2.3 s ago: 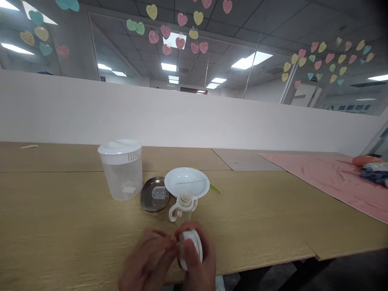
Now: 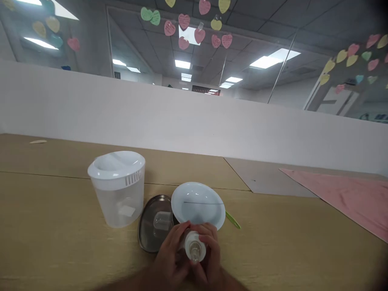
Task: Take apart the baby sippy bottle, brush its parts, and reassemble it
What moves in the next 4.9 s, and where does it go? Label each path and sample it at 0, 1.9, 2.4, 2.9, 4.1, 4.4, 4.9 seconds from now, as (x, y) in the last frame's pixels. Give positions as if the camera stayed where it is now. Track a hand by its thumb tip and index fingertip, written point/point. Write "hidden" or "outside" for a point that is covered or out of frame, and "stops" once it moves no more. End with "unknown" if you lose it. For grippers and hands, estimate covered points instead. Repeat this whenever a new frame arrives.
white screw collar ring: (195, 245) (195, 238) (197, 242) (191, 240) (188, 235) (189, 229) (187, 216)
clear silicone nipple: (195, 251) (201, 241) (201, 241) (194, 236) (194, 231) (194, 222) (191, 209)
sippy bottle with white handles: (187, 251) (188, 248) (188, 248) (188, 248) (183, 244) (183, 238) (184, 225)
right hand: (196, 256)/(200, 236) (197, 242)/(199, 228) (197, 241)/(198, 229) (193, 238)/(186, 228) (193, 238)/(184, 223) (194, 229)/(184, 220) (190, 214)/(184, 209)

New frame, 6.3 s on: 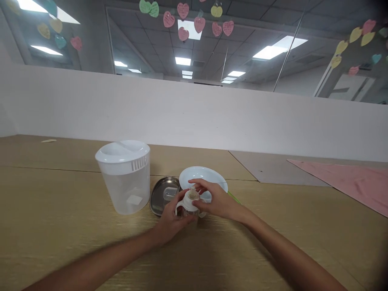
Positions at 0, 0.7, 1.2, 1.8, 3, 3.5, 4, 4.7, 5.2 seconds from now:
clear bottle cap: (170, 194) (170, 194) (170, 194) (170, 194) (193, 209) (193, 195) (193, 196) (197, 197) (210, 179)
left hand: (195, 215)/(191, 192) (195, 216)/(191, 193) (195, 216)/(189, 190) (193, 215)/(189, 191) (190, 223)/(186, 196) (190, 214)/(184, 189) (189, 214)/(186, 192) (192, 224)/(189, 195) (193, 225)/(190, 196)
right hand: (194, 202)/(189, 185) (199, 205)/(190, 184) (195, 205)/(187, 183) (189, 204)/(187, 185) (196, 216)/(194, 207) (193, 198)/(193, 182) (191, 202)/(192, 185) (191, 202)/(192, 188) (203, 181)/(208, 173)

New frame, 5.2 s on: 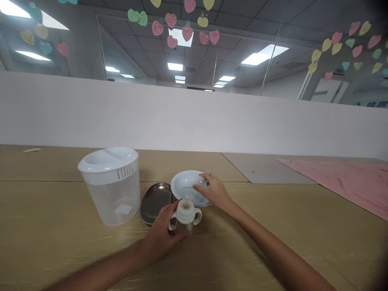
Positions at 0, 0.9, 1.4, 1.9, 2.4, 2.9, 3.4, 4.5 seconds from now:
white screw collar ring: (186, 212) (185, 215) (187, 213) (187, 210) (191, 197) (203, 192) (202, 185) (206, 179)
clear silicone nipple: (186, 205) (186, 207) (189, 203) (189, 200) (194, 188) hidden hidden (212, 178)
clear bottle cap: (202, 183) hidden hidden hidden hidden hidden (188, 193) (188, 193)
right hand: (195, 185)/(200, 176) (189, 218)/(179, 204) (189, 218)/(178, 191) (187, 218)/(178, 185) (198, 205)/(190, 171) (200, 197)/(198, 186) (200, 184)/(195, 178) (202, 180)/(204, 178)

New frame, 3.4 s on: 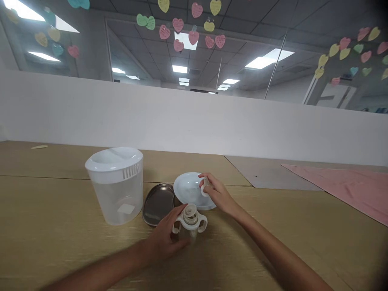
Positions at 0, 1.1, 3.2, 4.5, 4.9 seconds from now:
white screw collar ring: (206, 188) (209, 182) (196, 282) (192, 262) (198, 263)
clear silicone nipple: hidden (215, 181) hidden hidden (183, 261)
left hand: (188, 240)/(188, 206) (183, 229)/(181, 200) unknown
right hand: (203, 187)/(198, 180) (205, 182)/(207, 181) outside (192, 254)/(184, 267) (192, 275)/(185, 256)

